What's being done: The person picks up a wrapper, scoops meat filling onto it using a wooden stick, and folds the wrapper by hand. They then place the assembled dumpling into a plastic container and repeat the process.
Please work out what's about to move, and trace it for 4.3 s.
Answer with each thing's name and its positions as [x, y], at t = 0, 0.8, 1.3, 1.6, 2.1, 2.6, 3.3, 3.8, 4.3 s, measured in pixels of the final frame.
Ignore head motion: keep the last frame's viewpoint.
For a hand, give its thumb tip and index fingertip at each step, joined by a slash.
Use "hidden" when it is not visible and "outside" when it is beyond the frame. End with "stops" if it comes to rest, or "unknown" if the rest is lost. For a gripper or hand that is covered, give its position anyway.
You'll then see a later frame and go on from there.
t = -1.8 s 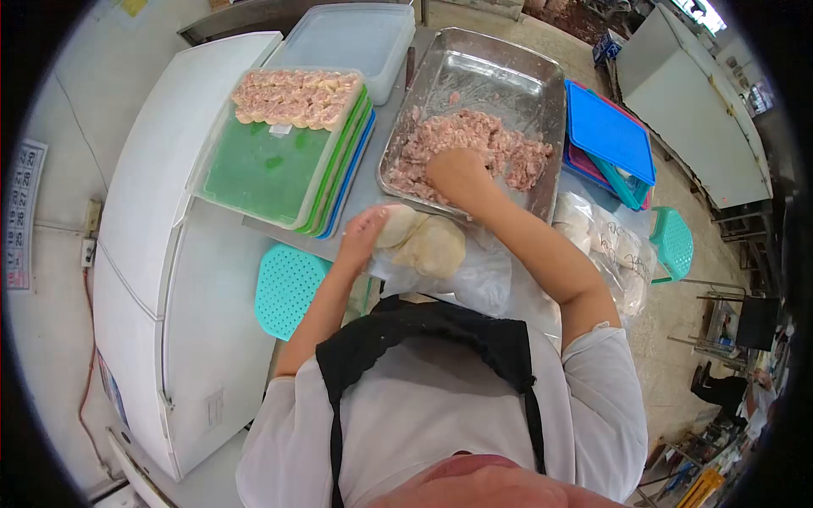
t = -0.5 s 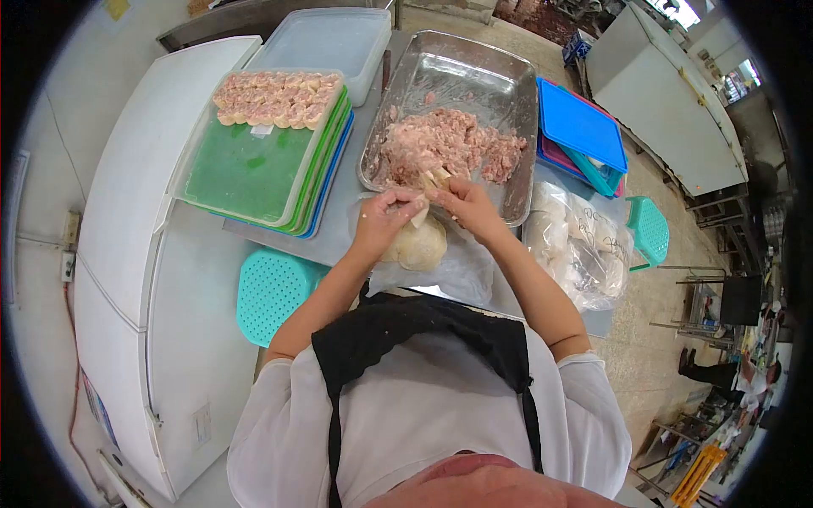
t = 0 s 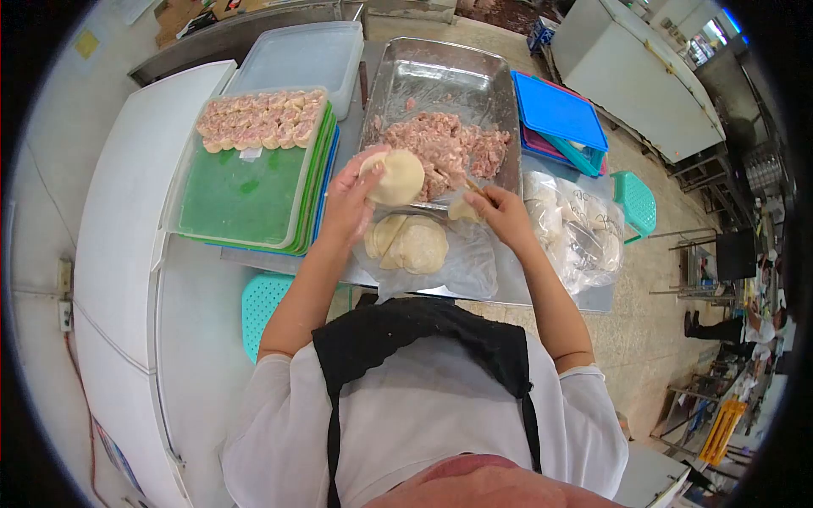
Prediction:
wooden spreading stick: [467, 184] [477, 163] [508, 156] [488, 177] [493, 200] [477, 156] [470, 175] [427, 160] [422, 171]
round dumpling wrapper: [394, 177] [430, 147] [464, 144] [477, 170] [420, 141] [434, 162] [434, 172] [375, 168] [197, 158]
round dumpling wrapper: [464, 211] [494, 148] [521, 170] [503, 193] [519, 220] [485, 171] [486, 200] [435, 190] [423, 201]
left hand: [376, 162]/[381, 145] [386, 114]/[425, 116] [474, 151]/[454, 103] [488, 184]/[491, 161] [436, 150]/[425, 121] [451, 166]/[444, 155] [445, 186]/[445, 150] [402, 189]/[389, 144] [203, 162]/[189, 138]
right hand: [467, 195]/[483, 207] [506, 177]/[510, 172] [537, 165]/[524, 161] [525, 189]/[512, 179] [525, 201]/[520, 205] [511, 163]/[505, 151] [504, 181]/[492, 174] [471, 178]/[466, 163] [447, 194]/[450, 184]

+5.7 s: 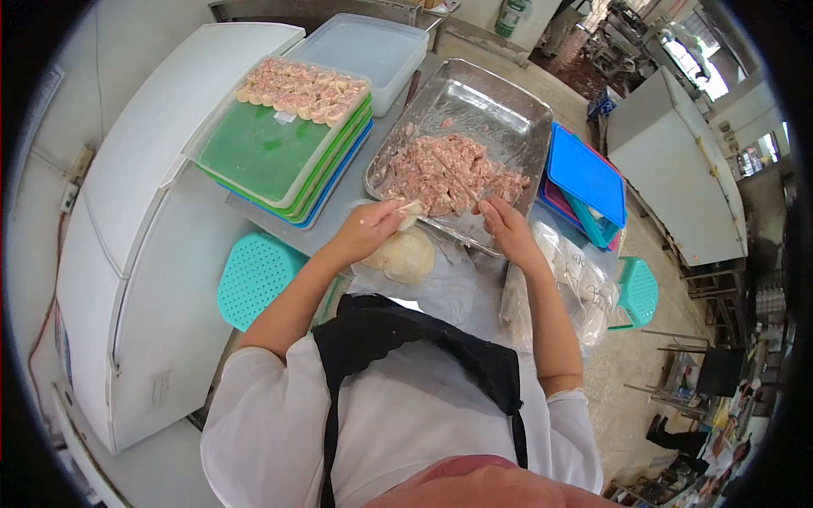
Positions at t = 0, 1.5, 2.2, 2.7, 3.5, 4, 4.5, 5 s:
wooden spreading stick: [467, 188] [440, 187] [454, 186] [441, 219] [454, 165] [466, 188] [499, 191] [466, 190]
round dumpling wrapper: [408, 213] [415, 212] [386, 216] [364, 205] [422, 161] [425, 159] [452, 169] [407, 178]
left hand: [406, 213]/[408, 212] [403, 192]/[418, 188] [380, 205]/[391, 194] [354, 190]/[364, 181] [404, 134]/[424, 131] [393, 123]/[436, 131] [474, 181]/[466, 123] [437, 193]/[428, 186]
right hand: [483, 200]/[474, 209] [431, 200]/[436, 212] [464, 193]/[467, 201] [453, 213]/[458, 224] [462, 181]/[459, 185] [493, 210]/[495, 198] [533, 207]/[525, 207] [495, 204]/[493, 190]

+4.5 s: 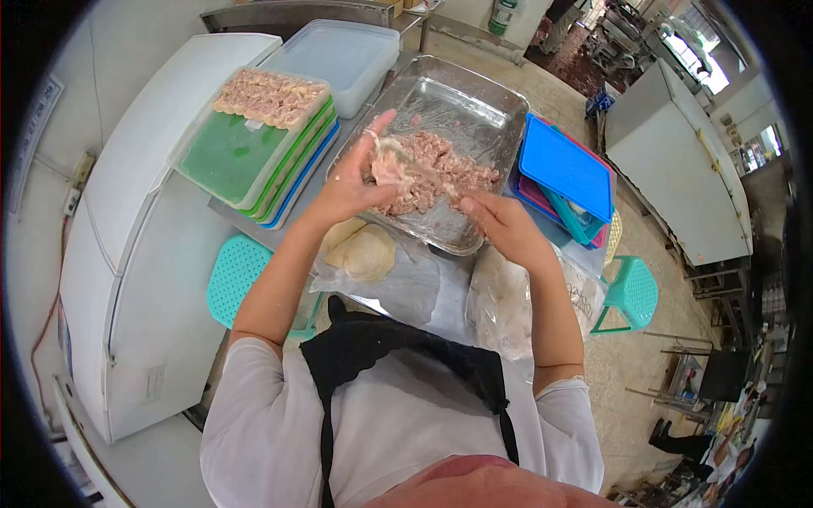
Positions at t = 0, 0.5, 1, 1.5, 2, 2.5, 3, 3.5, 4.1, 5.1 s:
wooden spreading stick: [434, 183] [404, 185] [385, 195] [290, 170] [360, 191] [448, 222] [410, 186] [406, 188] [390, 189] [392, 190]
round dumpling wrapper: [387, 164] [357, 177] [342, 178] [271, 168] [242, 140] [282, 134] stops
round dumpling wrapper: hidden hidden hidden hidden hidden hidden hidden [343, 231] [331, 223] [306, 186]
left hand: [399, 174]/[393, 116] [380, 190]/[374, 183] [347, 199]/[355, 170] [270, 190]/[274, 163] [236, 155]/[240, 132] [277, 145]/[278, 103] [286, 153]/[291, 130] [345, 214]/[342, 210] [331, 211]/[342, 203] [301, 175]/[310, 167]
right hand: [470, 198]/[467, 199] [435, 197]/[435, 183] [415, 214]/[417, 198] [318, 190]/[323, 169] [366, 218]/[380, 203] [449, 252]/[460, 245] [426, 190]/[439, 195] [415, 190]/[425, 195] [397, 194]/[404, 199] [401, 189]/[413, 198]

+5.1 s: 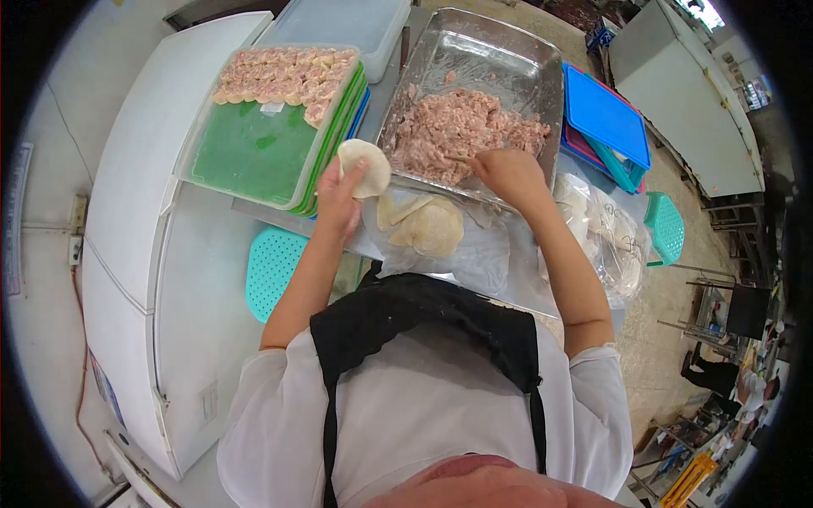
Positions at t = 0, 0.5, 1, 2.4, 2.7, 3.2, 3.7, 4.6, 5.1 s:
wooden spreading stick: [460, 159] [464, 134] [463, 148] [497, 166] [513, 177] [478, 151] [452, 177] [476, 172] [478, 178]
round dumpling wrapper: [365, 168] [414, 129] [424, 127] [437, 153] [460, 158] [395, 147] [270, 120] [296, 106] [296, 106]
round dumpling wrapper: hidden hidden hidden hidden hidden hidden hidden [388, 229] [417, 197]
left hand: [358, 157]/[363, 145] [375, 98]/[417, 94] [383, 90]/[435, 98] [461, 166]/[452, 146] [486, 176]/[489, 142] [423, 170]/[412, 145] [268, 141]/[260, 104] [379, 176]/[378, 162] [405, 190]/[405, 188]
right hand: [473, 158]/[482, 164] [479, 145]/[469, 153] [493, 178]/[497, 169] [523, 173]/[519, 163] [552, 194]/[544, 174] [518, 182]/[517, 161] [469, 209]/[475, 189] [505, 173]/[524, 178] [495, 178]/[499, 183]

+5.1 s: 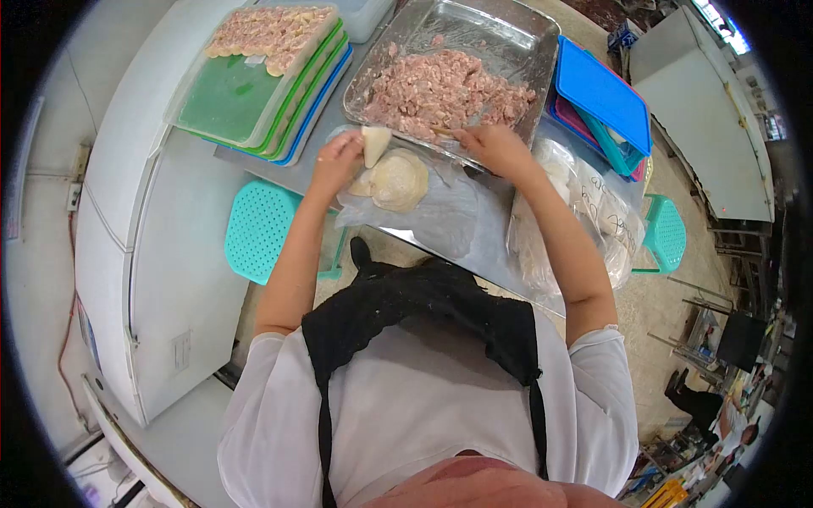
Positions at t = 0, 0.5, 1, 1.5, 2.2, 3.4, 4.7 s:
wooden spreading stick: [443, 131] [460, 140] [427, 126] [434, 119] [440, 143] [439, 124] [450, 116]
round dumpling wrapper: [375, 144] [371, 140] [354, 152] [356, 149] [400, 153] [353, 177] [404, 123]
round dumpling wrapper: hidden hidden hidden hidden [441, 145] [447, 171] [447, 171]
left hand: [365, 136]/[367, 137] [351, 124]/[365, 118] [352, 131]/[359, 128] [352, 122]/[369, 125] [393, 138]/[413, 139] [356, 160]/[362, 161] [375, 89]/[409, 93]
right hand: [459, 130]/[467, 139] [475, 142]/[485, 154] [443, 124]/[454, 132] [443, 132]/[448, 146] [429, 160]/[431, 171] [444, 118]/[458, 122] [469, 126]/[464, 130]

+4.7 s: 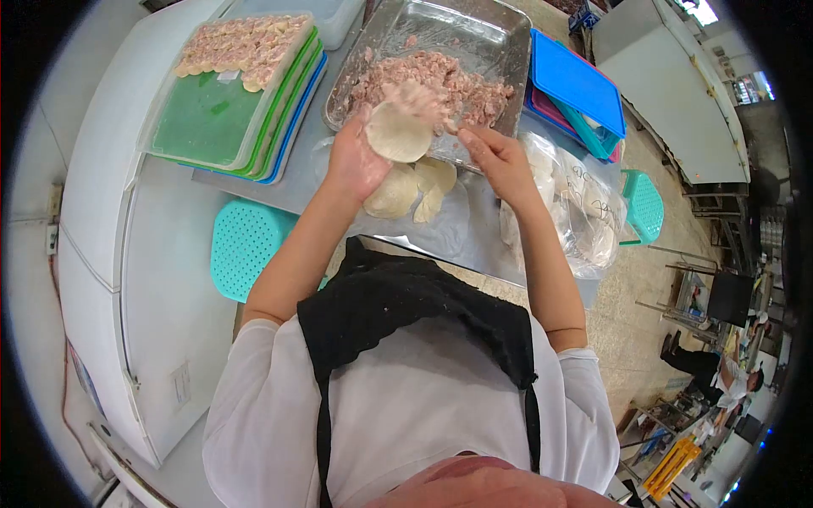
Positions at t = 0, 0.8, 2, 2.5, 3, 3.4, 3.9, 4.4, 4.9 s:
wooden spreading stick: [442, 122] [388, 121] [468, 130] [431, 151] [304, 154] [439, 165] [485, 155] [495, 141] [410, 112]
round dumpling wrapper: [399, 132] [350, 110] [383, 133] [370, 149] [221, 155] [211, 83] [235, 81] [253, 77] [253, 77]
round dumpling wrapper: [436, 175] [436, 175] [436, 175] [436, 175] [436, 175] [436, 175] [436, 175] [453, 178] [371, 183]
left hand: [365, 99]/[398, 100] [314, 70]/[365, 71] [408, 143]/[384, 110] [398, 162]/[380, 120] [258, 166]/[256, 130] [226, 89]/[216, 56] [250, 79]/[247, 46] [456, 187]/[450, 172] [362, 171]/[367, 163]
right hand: [464, 131]/[456, 134] [430, 142]/[436, 132] [488, 130]/[488, 128] [476, 168]/[472, 146] [351, 173]/[357, 151] [449, 204]/[452, 189] [509, 189]/[497, 204] [533, 160]/[531, 167] [436, 120]/[440, 116]

